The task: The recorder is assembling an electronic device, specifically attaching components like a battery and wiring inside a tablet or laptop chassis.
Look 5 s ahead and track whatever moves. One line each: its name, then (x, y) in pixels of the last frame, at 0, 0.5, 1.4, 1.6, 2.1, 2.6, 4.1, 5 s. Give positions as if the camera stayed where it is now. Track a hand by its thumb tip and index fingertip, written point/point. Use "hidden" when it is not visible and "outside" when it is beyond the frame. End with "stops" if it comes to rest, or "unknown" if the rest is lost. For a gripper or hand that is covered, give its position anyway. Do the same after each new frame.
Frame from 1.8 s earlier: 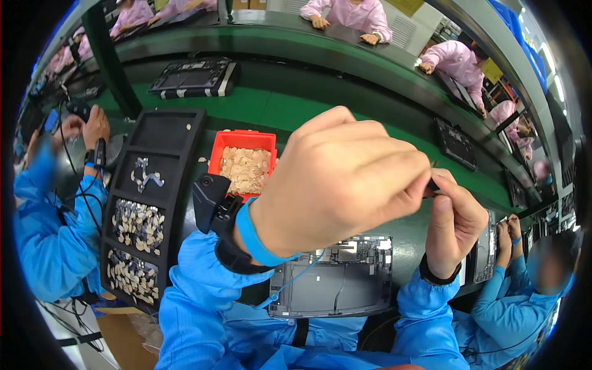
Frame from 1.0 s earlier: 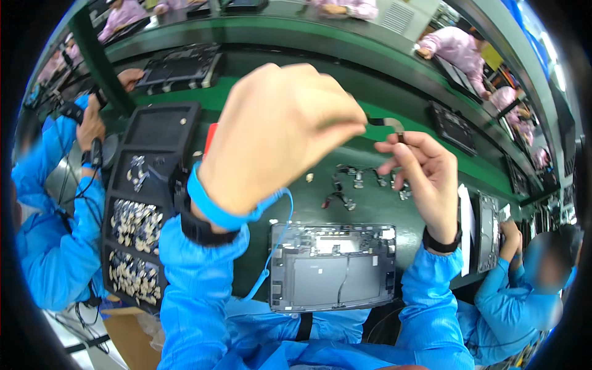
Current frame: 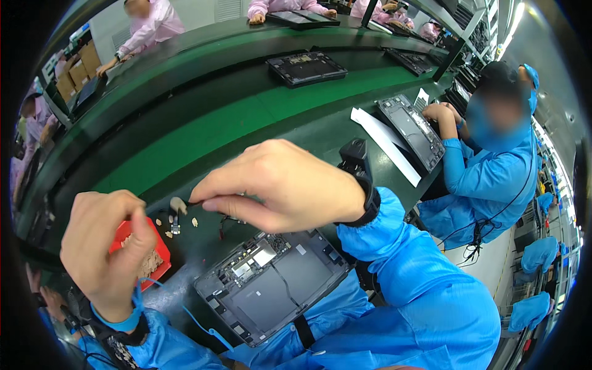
black flex cable with small circuit board: (190, 203) (215, 165) (208, 184) (207, 182) (207, 192) (232, 185) (318, 232) (310, 236)
left hand: (140, 213)/(133, 209) (136, 213)/(130, 206) (155, 217)/(151, 221) (127, 227)/(121, 216) (192, 190)/(191, 204) (197, 181)/(215, 171) (278, 243)/(287, 236) (269, 241)/(278, 236)
right hand: (218, 208)/(200, 201) (225, 176)/(214, 166) (239, 184)/(221, 176) (236, 179)/(219, 173) (217, 188)/(191, 182) (218, 149)/(191, 149) (301, 225)/(302, 225) (296, 232)/(299, 236)

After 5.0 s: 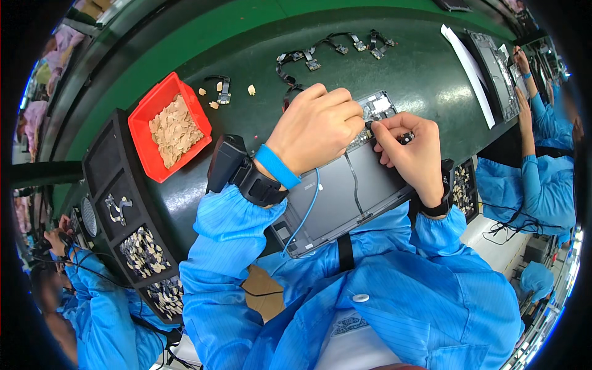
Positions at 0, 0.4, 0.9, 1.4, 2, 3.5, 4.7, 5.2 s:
open gray tablet chassis: (342, 178) (342, 177) (342, 177) (340, 178) (340, 171) (339, 171) (341, 169) (329, 164)
left hand: (342, 128)/(354, 125) (341, 129)/(354, 124) (342, 131)/(354, 128) (344, 133)/(355, 129) (392, 151)/(392, 132) (391, 149)/(395, 141) (394, 153)/(398, 144) (394, 208)/(395, 154)
right hand: (376, 125)/(376, 131) (375, 126)/(376, 133) (374, 128)/(375, 134) (372, 126)/(374, 134) (399, 117)/(390, 116) (425, 108)/(417, 105) (417, 112)/(410, 110) (398, 136)/(397, 133)

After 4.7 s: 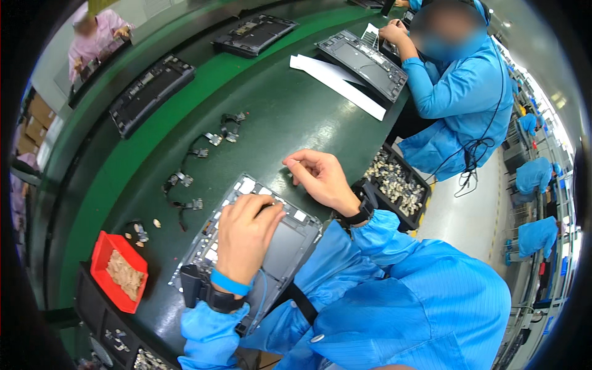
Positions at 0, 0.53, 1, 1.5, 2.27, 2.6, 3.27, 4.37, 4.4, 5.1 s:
open gray tablet chassis: (250, 252) (236, 256) (233, 254) (229, 266) (56, 265) stops
open gray tablet chassis: (153, 94) (153, 94) (153, 94) (153, 94) (153, 94) (140, 108) (193, 147) (227, 236) stops
black flex cable with small circuit board: hidden hidden hidden hidden hidden hidden hidden (117, 334) (117, 334) outside
left hand: (281, 217)/(279, 209) (319, 255)/(287, 214) (282, 254)/(265, 223) (311, 251)/(294, 219) (278, 325)/(260, 330) (239, 272)/(231, 282) (316, 295)/(305, 295) (110, 332)/(105, 333) (109, 331)/(106, 333) outside/(140, 366)
right hand: (289, 164)/(285, 164) (281, 197)/(284, 193) (276, 205)/(285, 200) (307, 187)/(304, 177) (88, 144)/(94, 144) (152, 88)/(171, 79) (253, 83)/(250, 85) (308, 168)/(308, 165) (307, 169)/(308, 167) (307, 318)/(293, 322)

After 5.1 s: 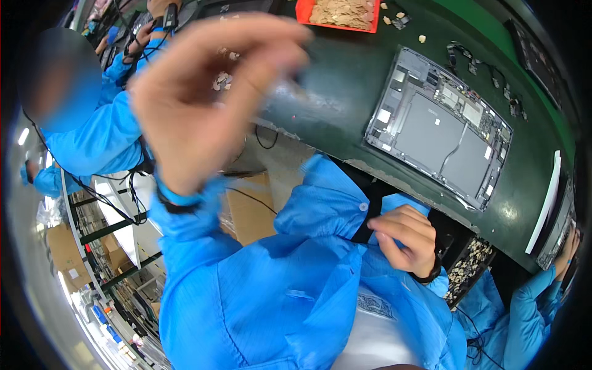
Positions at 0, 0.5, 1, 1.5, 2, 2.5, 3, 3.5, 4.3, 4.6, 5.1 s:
black flex cable with small circuit board: (296, 81) (452, 191) (420, 191) (403, 196) (403, 191) (464, 150) (426, 189) (411, 186) (417, 177) (425, 180) (451, 214)
left hand: (283, 56)/(289, 25) (427, 220)/(431, 211) (406, 192)/(410, 177) (400, 191)/(408, 184) (406, 170)/(400, 174) outside (432, 184)/(447, 177) (411, 141)/(416, 132) (410, 168)/(415, 164) (416, 176)/(418, 169) (389, 125)/(396, 105)
right hand: (377, 235)/(377, 223) (458, 212)/(449, 190) (416, 212)/(419, 192) (402, 206)/(405, 191) (411, 201)/(407, 193) (465, 180)/(464, 150) (427, 187)/(426, 166) (412, 195)/(408, 180) (415, 188)/(423, 173) (418, 193)/(430, 174) (451, 207)/(455, 200)

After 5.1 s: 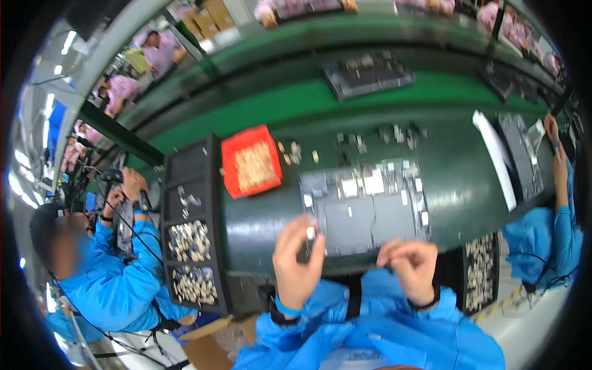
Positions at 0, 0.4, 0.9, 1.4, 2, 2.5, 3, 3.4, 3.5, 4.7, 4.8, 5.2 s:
open gray tablet chassis: (364, 209) (369, 237) (376, 254) (381, 250) stops
black flex cable with small circuit board: (390, 265) (436, 240) (433, 215) (427, 210) (422, 218) (422, 217) (421, 221) (422, 214) (422, 216) (417, 220) stops
left hand: (317, 239)/(312, 225) (336, 287)/(325, 255) (382, 233)/(400, 216) (378, 228)/(398, 214) (377, 235)/(398, 219) (377, 235)/(397, 220) (376, 237)/(397, 224) (374, 229)/(398, 208) (375, 234)/(400, 211) (368, 236)/(395, 221) stops
right hand: (389, 260)/(386, 255) (421, 237)/(417, 226) (423, 205)/(424, 201) (415, 202)/(415, 202) (411, 215)/(411, 214) (411, 213)/(411, 213) (410, 218)/(411, 216) (409, 210)/(410, 210) (411, 214)/(413, 215) (407, 217)/(407, 216) stops

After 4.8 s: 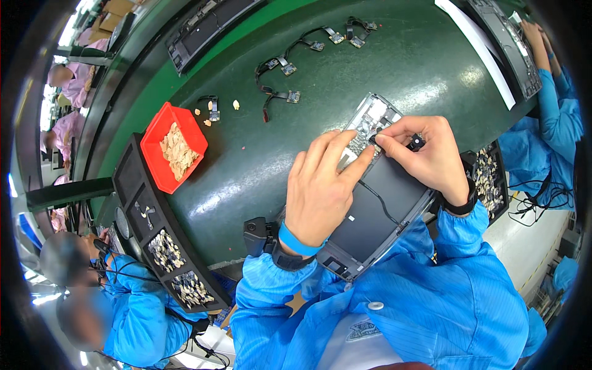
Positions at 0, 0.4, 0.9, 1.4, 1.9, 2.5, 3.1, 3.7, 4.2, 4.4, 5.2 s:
open gray tablet chassis: (363, 188) (364, 188) (364, 188) (362, 187) (362, 187) (361, 187) (362, 189) (363, 193) (376, 191) stops
black flex cable with small circuit board: (398, 141) (399, 142) (399, 142) (400, 145) (399, 146) (400, 143) (400, 140) (397, 129) (420, 132) (418, 141) (401, 135)
left hand: (338, 176)/(369, 150) (337, 178)/(369, 150) (339, 177)/(371, 148) (340, 178)/(371, 150) (341, 178)/(370, 151) (352, 178)/(367, 150) (345, 170)/(370, 145) (341, 169)/(359, 141) (413, 149)/(411, 132) (409, 153)/(410, 138) (401, 150)/(407, 137)
right hand: (383, 140)/(384, 137) (384, 142)/(384, 139) (385, 142)/(385, 139) (387, 143)/(385, 138) (386, 145)/(384, 140) (386, 143)/(384, 140) (385, 142)/(385, 140) (375, 135)/(387, 128) (419, 110)/(414, 100) (419, 122)/(412, 111) (431, 107)/(424, 103)

